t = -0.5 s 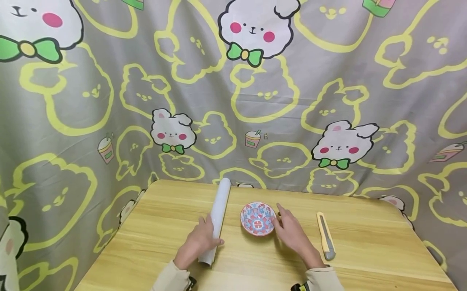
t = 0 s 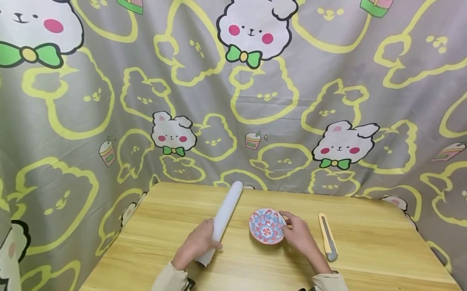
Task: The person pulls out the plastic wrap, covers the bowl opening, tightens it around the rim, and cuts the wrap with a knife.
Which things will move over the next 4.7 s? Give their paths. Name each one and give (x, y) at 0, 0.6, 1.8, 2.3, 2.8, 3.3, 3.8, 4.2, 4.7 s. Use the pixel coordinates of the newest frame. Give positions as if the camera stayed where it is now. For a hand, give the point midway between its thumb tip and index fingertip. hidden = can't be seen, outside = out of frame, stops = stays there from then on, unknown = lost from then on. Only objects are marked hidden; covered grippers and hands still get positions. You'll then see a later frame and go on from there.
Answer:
roll of clear plastic wrap: (222, 220) (254, 207) (264, 204) stops
red and blue patterned bowl: (267, 226) (270, 235) (260, 237) stops
left hand: (218, 235) (230, 218) (246, 204) (254, 205) (251, 204) (252, 199) (260, 203) stops
right hand: (283, 221) (285, 231) (272, 207) (264, 207) (266, 204) (269, 206) (273, 202) (279, 209) (280, 209)

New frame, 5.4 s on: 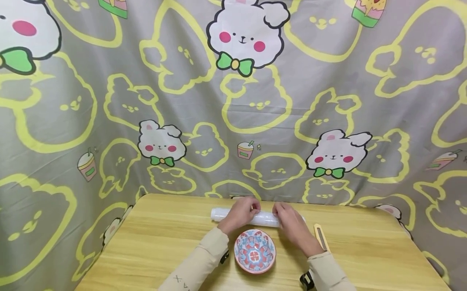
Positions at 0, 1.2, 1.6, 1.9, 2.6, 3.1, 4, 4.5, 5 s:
left hand: (259, 213) (232, 215) (233, 211) (233, 210) (233, 204) (233, 198) (231, 186) (230, 179) (228, 176)
right hand: (278, 216) (287, 222) (289, 223) (294, 222) (291, 210) (288, 201) (291, 189) (293, 183) (294, 179)

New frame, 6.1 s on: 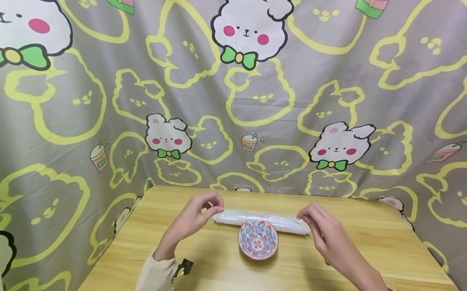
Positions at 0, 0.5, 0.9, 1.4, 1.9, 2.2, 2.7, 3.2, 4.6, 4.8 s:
roll of clear plastic wrap: (262, 221) (262, 221) (261, 221) (261, 221) (262, 221) (261, 221) (262, 220) (262, 220) (263, 208) (264, 208)
red and blue patterned bowl: (258, 240) (258, 240) (258, 240) (258, 240) (258, 240) (258, 240) (258, 241) (258, 240) (260, 225) (261, 224)
left hand: (223, 211) (223, 254) (223, 277) (226, 277) (229, 264) (231, 255) (240, 243) (243, 244) (246, 227) (247, 226)
right hand: (303, 221) (304, 264) (297, 283) (293, 289) (291, 274) (285, 261) (279, 246) (278, 243) (277, 228) (278, 227)

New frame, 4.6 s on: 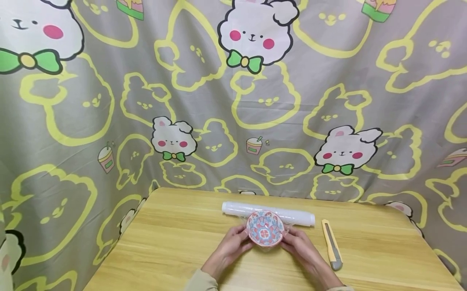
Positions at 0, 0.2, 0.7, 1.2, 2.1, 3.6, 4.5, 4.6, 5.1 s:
roll of clear plastic wrap: (268, 212) (268, 212) (267, 211) (269, 211) (283, 236) (278, 233) (284, 232) (284, 232) (290, 232)
red and blue patterned bowl: (265, 229) (265, 228) (265, 229) (263, 228) (259, 229) (254, 224) stops
left hand: (251, 230) (251, 229) (247, 235) (253, 240) (243, 230) (247, 228) stops
right hand: (282, 232) (283, 231) (294, 209) (280, 211) (286, 235) (279, 230) (284, 220) (287, 219) (293, 220)

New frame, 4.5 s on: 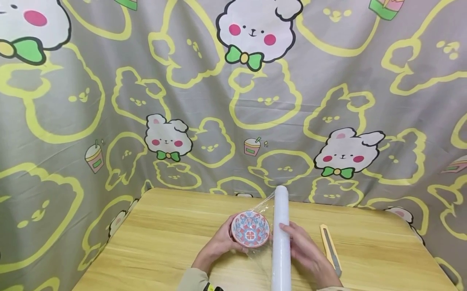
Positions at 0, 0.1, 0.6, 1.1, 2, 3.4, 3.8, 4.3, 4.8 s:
roll of clear plastic wrap: (282, 237) (282, 237) (288, 237) (291, 242) stops
yellow and gray utility knife: (331, 250) (331, 250) (331, 250) (331, 250) (331, 250) (334, 239) (334, 226) (330, 229) (328, 226)
right hand: (282, 225) (285, 224) (291, 225) (292, 230) (289, 230) (333, 235) (334, 224) (329, 227) (324, 225)

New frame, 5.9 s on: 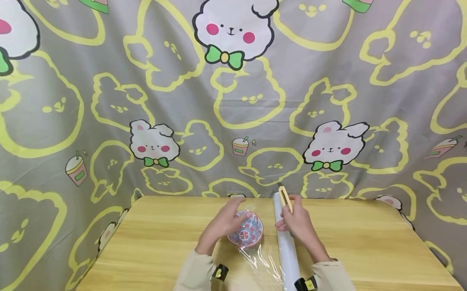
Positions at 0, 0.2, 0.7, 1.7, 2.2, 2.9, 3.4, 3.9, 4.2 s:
yellow and gray utility knife: (288, 206) (283, 204) (283, 204) (280, 202) (279, 201) (279, 204) (279, 212) (279, 218) (279, 221)
left hand: (249, 208) (262, 203) (271, 201) stops
right hand: (288, 204) (284, 201) (284, 201) (281, 200) (280, 200) (281, 209) (282, 213) (282, 221) (283, 224)

